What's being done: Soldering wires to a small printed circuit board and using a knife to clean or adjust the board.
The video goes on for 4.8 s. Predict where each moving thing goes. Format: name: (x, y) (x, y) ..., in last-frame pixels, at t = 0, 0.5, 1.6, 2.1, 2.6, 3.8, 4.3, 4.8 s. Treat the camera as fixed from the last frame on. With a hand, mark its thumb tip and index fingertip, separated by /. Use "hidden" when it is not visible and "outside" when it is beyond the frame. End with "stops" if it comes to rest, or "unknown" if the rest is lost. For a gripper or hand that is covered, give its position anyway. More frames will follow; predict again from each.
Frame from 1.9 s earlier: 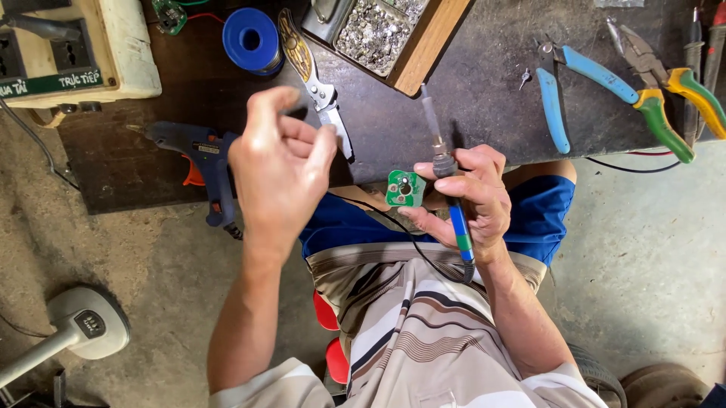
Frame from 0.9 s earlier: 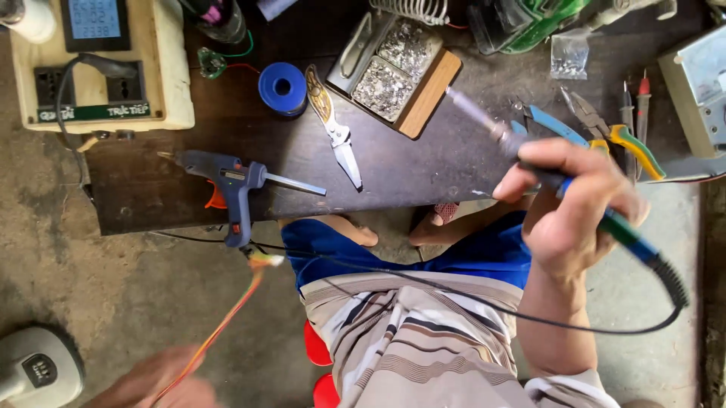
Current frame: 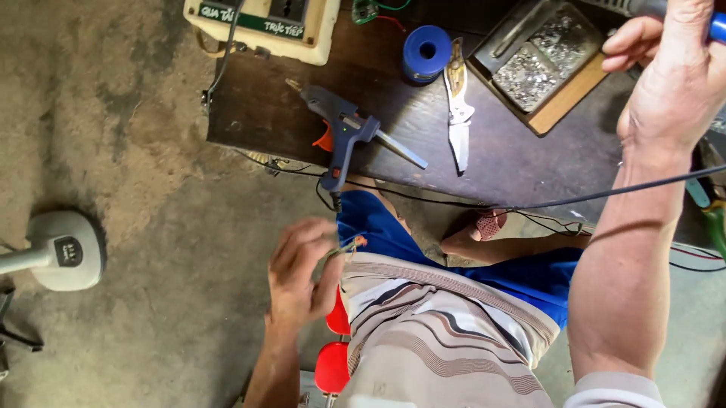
small green circuit board with wires: (332, 256) (364, 269) (276, 61) (186, 110) hidden outside outside (511, 280)
blue-handled soldering iron: (658, 9) outside outside outside outside outside outside hidden
folding knife with gold and silver handle: (458, 108) (458, 108) (458, 108) (444, 168) outside hidden hidden outside
light blue flush cutters: (698, 190) (698, 190) (698, 190) (698, 190) (698, 190) (713, 177) outside outside
pliers with yellow and green handles: (715, 215) (715, 215) (715, 215) (715, 215) (715, 215) hidden outside outside
left hand: (337, 255)/(335, 246) (357, 272)/(358, 264) (275, 81)/(273, 86) (231, 71)/(231, 66) unknown
right hand: outside/(637, 15) (604, 165)/(595, 174) (485, 206)/(487, 174) (459, 209)/(458, 168) outside (691, 187)/(710, 174) (705, 182)/outside (553, 277)/(558, 278)

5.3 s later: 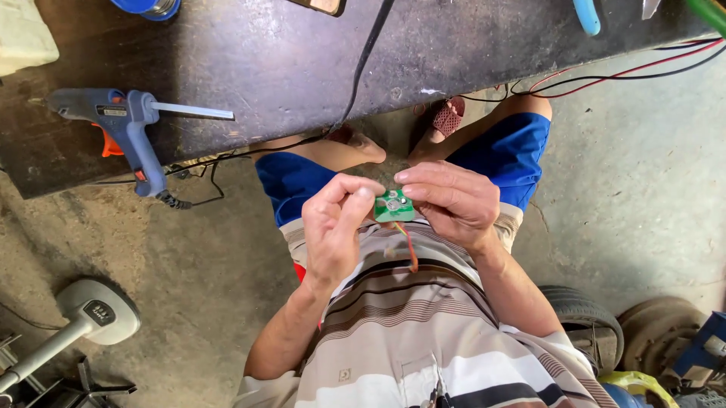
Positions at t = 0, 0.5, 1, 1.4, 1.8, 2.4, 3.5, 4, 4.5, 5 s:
small green circuit board with wires: (394, 206) (378, 207) (386, 214) (381, 223) (368, 220) (355, 235) stops
left hand: (371, 195)/(382, 188) (378, 214)/(375, 204) (380, 217)/(381, 210) (373, 216)/(375, 214) (362, 208)/(365, 206) (354, 217)/(357, 223) (354, 219)/(355, 226) (351, 214)/(352, 223) (352, 219)/(353, 225) (355, 220)/(355, 226)
right hand: (407, 191)/(404, 193) (397, 209)/(406, 198) (393, 220)/(423, 194) (388, 226)/(418, 214) (379, 217)/(407, 213) (359, 227)/(390, 228) (362, 228)/(416, 241) (360, 225)/(410, 236) stops

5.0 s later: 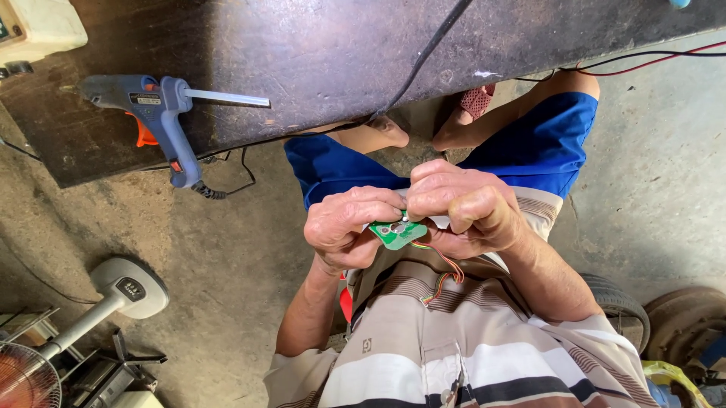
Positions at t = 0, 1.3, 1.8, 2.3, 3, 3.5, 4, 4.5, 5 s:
small green circuit board with wires: (398, 231) (402, 201) (393, 206) (393, 206) (393, 205) (395, 206) (397, 206) stops
left hand: (399, 214)/(400, 221) (387, 203)/(391, 177) (401, 212)/(401, 200) (400, 208)/(403, 202) (403, 207)/(403, 201) (403, 208)/(404, 202) (405, 207)/(406, 202) (405, 211)/(407, 194) (396, 201)/(404, 187)
right hand: (402, 222)/(459, 234) (417, 200)/(415, 191) (408, 201)/(408, 200) (410, 199)/(412, 199) (406, 197)/(412, 200) (407, 201)/(414, 202) (410, 200)/(417, 202) (416, 203)/(416, 201) (414, 201)/(411, 186)

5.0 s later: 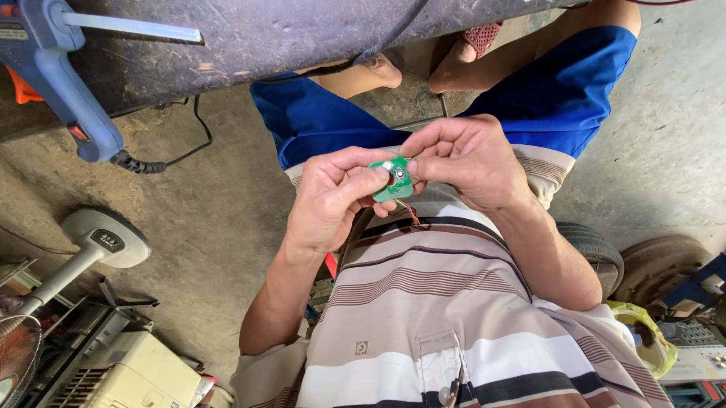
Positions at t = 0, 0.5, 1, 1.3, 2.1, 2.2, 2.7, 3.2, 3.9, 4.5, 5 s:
small green circuit board with wires: (391, 179) (384, 173) (380, 194) (379, 195) (379, 183) (380, 183) (382, 178) (383, 171) (383, 175) stops
left hand: (386, 173)/(396, 154) (388, 173)/(394, 163) (392, 188)/(389, 190) (390, 190)/(385, 193) (392, 186)/(393, 181) (391, 187)/(392, 182) (386, 184)/(393, 170) (382, 179)/(389, 156) (383, 185)/(390, 165) (390, 182)/(394, 170) (387, 186)/(393, 177)
right hand: (407, 171)/(404, 151) (403, 170)/(402, 158) (405, 178)/(404, 180) (401, 179)/(404, 184) (397, 177)/(400, 173) (397, 178)/(399, 173) (398, 174)/(397, 162) (396, 162)/(395, 165) (396, 164)/(394, 171) (404, 172)/(405, 160) (396, 171)/(399, 163)

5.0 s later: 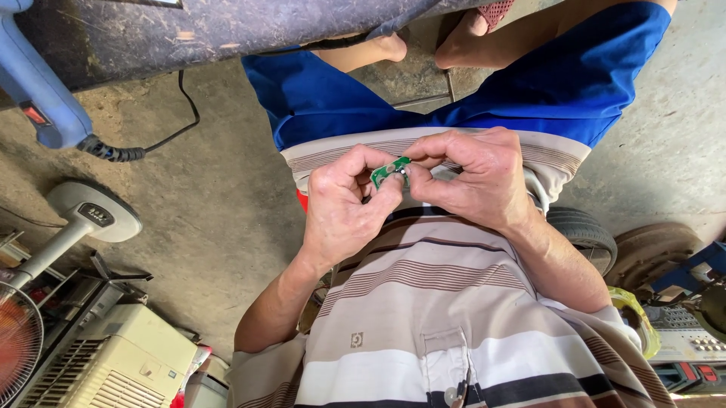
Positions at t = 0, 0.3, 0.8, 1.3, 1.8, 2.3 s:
left hand: (395, 177)/(401, 167) (394, 181)/(401, 170) (398, 181)/(407, 170) (397, 181)/(404, 173) (403, 182)/(410, 172) (390, 165)/(408, 138)

